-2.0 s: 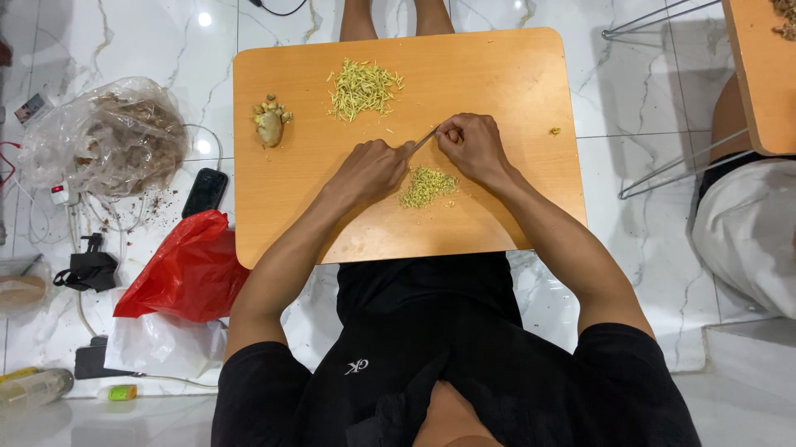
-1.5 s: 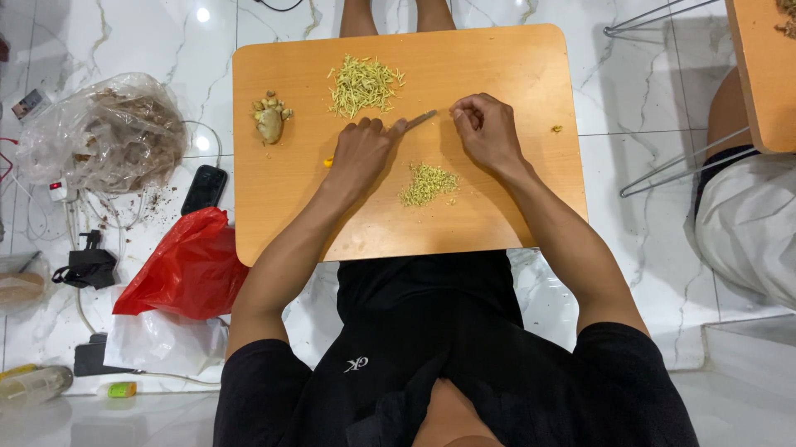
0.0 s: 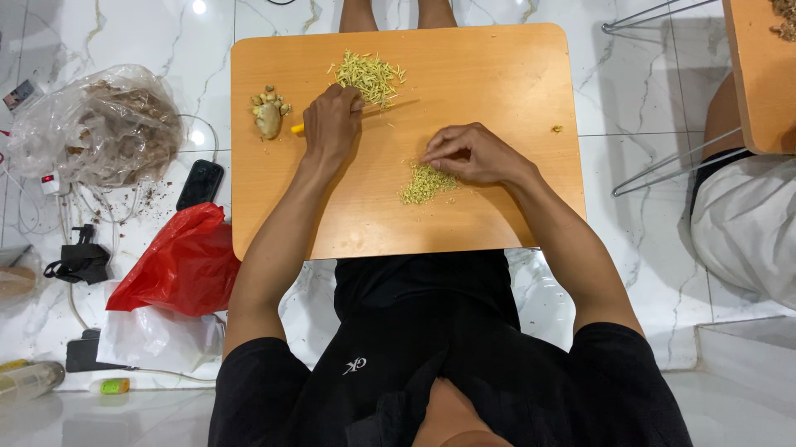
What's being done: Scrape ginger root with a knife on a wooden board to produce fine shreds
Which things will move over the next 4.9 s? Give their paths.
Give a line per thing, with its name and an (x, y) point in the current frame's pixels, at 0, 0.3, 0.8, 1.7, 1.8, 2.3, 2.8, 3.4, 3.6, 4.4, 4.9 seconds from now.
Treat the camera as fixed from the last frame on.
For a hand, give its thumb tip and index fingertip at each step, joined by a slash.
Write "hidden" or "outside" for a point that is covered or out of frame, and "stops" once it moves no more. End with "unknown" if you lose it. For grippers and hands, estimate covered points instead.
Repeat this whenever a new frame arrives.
small knife with yellow handle: (361, 115) (356, 106) (357, 102) (412, 160) (412, 161) (411, 164) (393, 122) (410, 149) stops
left hand: (350, 109)/(354, 105) (351, 93)/(355, 96) (349, 97)/(351, 92) (417, 137)/(421, 141) (416, 137)/(426, 141) (418, 140)/(428, 146) (392, 135)/(396, 111) (403, 162)/(423, 140) (401, 161)/(420, 140) (400, 164)/(414, 144) (404, 159)/(420, 135)
right hand: (433, 170)/(425, 168) (436, 171)/(425, 165) (435, 165)/(432, 161) (434, 141)/(426, 137) (433, 142)/(427, 139) (434, 145)/(430, 139) (442, 134)/(440, 130) (442, 140)/(442, 136) stops

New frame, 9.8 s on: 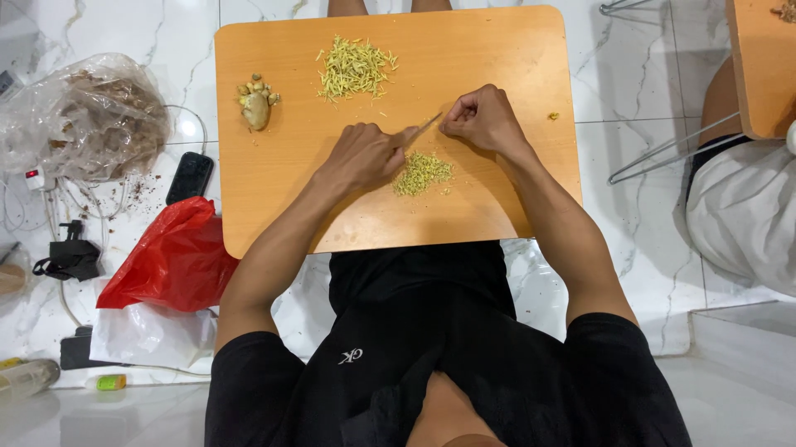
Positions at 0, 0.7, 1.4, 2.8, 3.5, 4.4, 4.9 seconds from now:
small knife with yellow handle: (405, 139) (404, 127) (369, 102) (366, 95) (369, 100) (371, 104) (402, 139)
left hand: (399, 151)/(413, 135) (390, 142)/(405, 125) (383, 116)/(380, 87) (373, 89)/(369, 88) (377, 91)/(375, 91) (377, 94)/(379, 81) (404, 126)/(421, 116)
right hand: (448, 133)/(448, 125) (449, 115)/(438, 104) (429, 136)/(430, 123) (426, 130)/(425, 128) (426, 127)/(426, 126) (429, 126)/(426, 124) (426, 117)/(415, 112)

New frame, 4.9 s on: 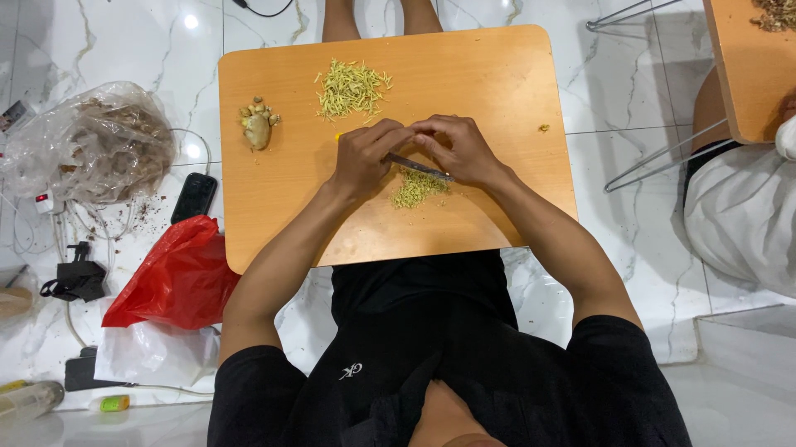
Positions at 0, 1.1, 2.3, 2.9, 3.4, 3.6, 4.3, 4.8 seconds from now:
small knife with yellow handle: (396, 158) (393, 159) (378, 138) (393, 159) (372, 133) (375, 128) (385, 125) (390, 131)
left hand: (398, 146)/(413, 136) (410, 141)/(414, 140) (392, 135)/(388, 124) (405, 141)/(409, 141) (377, 138)/(374, 121) (380, 146)/(378, 130) (384, 137)/(385, 129) (392, 146)/(403, 119)
right hand: (418, 137)/(407, 132) (416, 141)/(416, 143) (426, 132)/(424, 133) (419, 144)/(419, 143) (426, 141)/(426, 137) (425, 142)/(423, 138) (419, 148)/(423, 145) (431, 139)/(429, 137)

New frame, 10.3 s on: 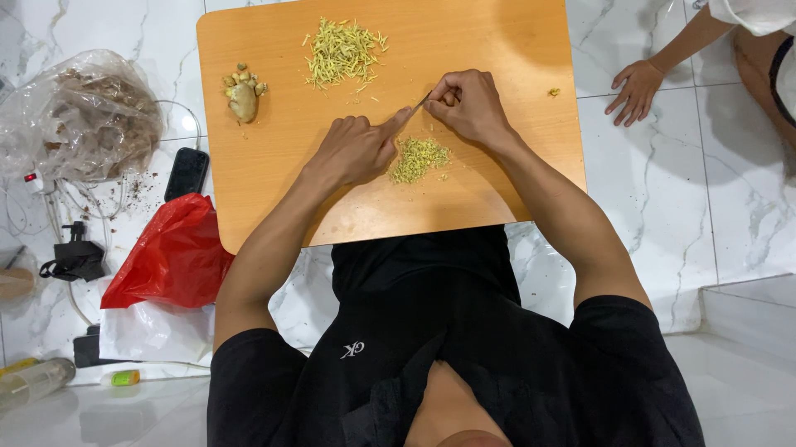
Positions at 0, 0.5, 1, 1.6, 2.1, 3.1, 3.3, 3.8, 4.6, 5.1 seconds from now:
small knife with yellow handle: (398, 124) (397, 123) (393, 122) (398, 122) (399, 124) (401, 124) (402, 126) (378, 99) (389, 115) (372, 98)
left hand: (389, 140)/(404, 108) (387, 141)/(404, 110) (384, 139)/(399, 108) (390, 140)/(406, 103) (388, 142)/(402, 111) (390, 143)/(405, 112) (392, 144)/(405, 114) (377, 109)/(377, 94) (398, 127)/(407, 113) (377, 90)/(382, 96)
right hand: (429, 106)/(433, 110) (434, 132)/(443, 120) (429, 114)/(433, 115) (433, 104)/(439, 103) (430, 109)/(439, 109) (436, 106)/(442, 110) (437, 104)/(444, 108) (451, 86)/(445, 75) (424, 99)/(424, 104) (423, 117)/(424, 116)

